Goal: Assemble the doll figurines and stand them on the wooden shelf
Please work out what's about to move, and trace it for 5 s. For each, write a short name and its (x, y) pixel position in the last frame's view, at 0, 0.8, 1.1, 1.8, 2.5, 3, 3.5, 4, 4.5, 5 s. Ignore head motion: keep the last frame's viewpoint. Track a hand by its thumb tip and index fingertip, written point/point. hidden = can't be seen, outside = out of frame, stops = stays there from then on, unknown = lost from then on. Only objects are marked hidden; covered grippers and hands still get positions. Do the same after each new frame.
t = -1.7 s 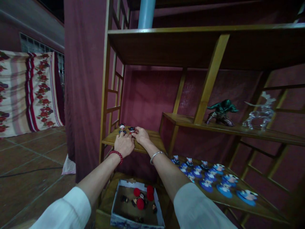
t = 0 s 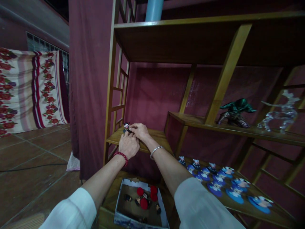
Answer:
black-haired doll figurine in red outfit: hidden (138, 129) (139, 129) (142, 129) (145, 133) (149, 137) (158, 155) (162, 197) outside outside
round red figurine base: hidden (138, 134) (138, 134) (139, 135) (139, 137) (145, 143) (152, 162) (153, 205) outside outside
left hand: (139, 139)/(137, 139) (139, 138)/(137, 139) (139, 138)/(137, 139) (137, 139)/(137, 134) (140, 140)/(141, 132) (147, 148)/(145, 139) (155, 168)/(150, 155) (155, 212)/(149, 192) outside/(149, 219) outside/(148, 228)
right hand: (130, 129)/(129, 127) (141, 124)/(139, 123) (137, 127)/(137, 125) (140, 130)/(141, 126) unknown

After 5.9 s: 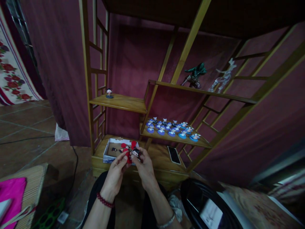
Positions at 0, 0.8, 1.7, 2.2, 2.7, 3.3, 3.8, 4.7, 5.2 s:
right hand: (133, 155)/(135, 149) (129, 154)/(130, 146) (128, 155)/(128, 147) (128, 155)/(128, 146) (129, 156)/(130, 147) (129, 155)/(128, 146) (129, 153)/(129, 145) (129, 155)/(130, 148) (129, 156)/(130, 148)

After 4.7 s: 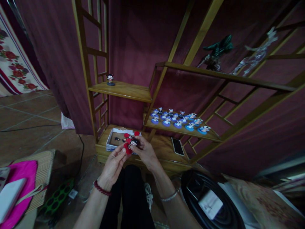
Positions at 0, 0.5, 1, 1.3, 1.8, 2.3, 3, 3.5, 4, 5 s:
right hand: (131, 147)/(132, 139) (131, 147)/(132, 139) (131, 148)/(131, 139) (131, 149)/(130, 141) (131, 149)/(128, 141) (130, 148)/(128, 141) (130, 148)/(128, 140) (129, 148)/(127, 140) (130, 150)/(127, 142) (131, 146)/(130, 132)

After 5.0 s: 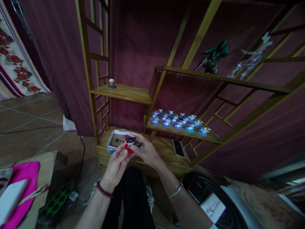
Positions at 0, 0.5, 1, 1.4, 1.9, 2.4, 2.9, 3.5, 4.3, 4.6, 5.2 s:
black-haired doll figurine in red outfit: (131, 142) (131, 142) (131, 141) (130, 136) (129, 126) (127, 111) (125, 96) (125, 86) (126, 83) stops
round red figurine base: (129, 149) (129, 149) (129, 148) (130, 142) (129, 132) (127, 117) (125, 103) (125, 92) (126, 89) stops
left hand: (127, 150)/(128, 142) (127, 150)/(128, 143) (127, 149)/(128, 143) (128, 143)/(128, 136) (126, 133)/(126, 127) (124, 118)/(124, 113) (123, 103)/(121, 101) (123, 93)/(122, 90) (119, 92)/(124, 89) (119, 93)/(124, 89) (120, 89)/(122, 88)
right hand: (132, 147)/(130, 134) (130, 148)/(128, 140) (130, 147)/(129, 141) (130, 145)/(130, 134) (129, 136)/(131, 124) (126, 121)/(128, 111) (124, 106)/(125, 98) (123, 95)/(124, 89) (124, 91)/(126, 87) (124, 90)/(125, 87) (122, 88)/(123, 86)

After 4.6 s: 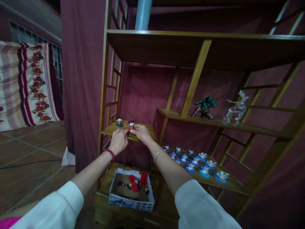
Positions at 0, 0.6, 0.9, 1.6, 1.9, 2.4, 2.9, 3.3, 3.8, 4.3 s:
left hand: (126, 135)/(130, 131) (127, 131)/(129, 129) (127, 131)/(128, 131) stops

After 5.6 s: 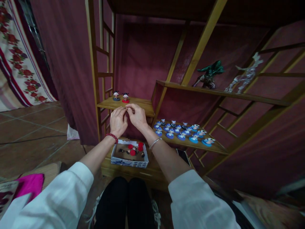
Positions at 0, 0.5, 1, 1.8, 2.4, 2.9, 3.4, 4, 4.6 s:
left hand: (125, 115)/(128, 110) (128, 133)/(131, 130) (127, 150)/(130, 150) (127, 158)/(127, 161) (127, 157)/(130, 157) (126, 153)/(129, 153) (127, 153)/(129, 154) (128, 152)/(129, 154) (129, 149)/(130, 148)
right hand: (130, 109)/(125, 107) (131, 129)/(126, 128) (131, 146)/(127, 146) (131, 157)/(132, 161) (132, 156)/(129, 156) (138, 152)/(136, 150) (135, 153)/(133, 149) (136, 153)/(134, 151) (134, 150)/(132, 148)

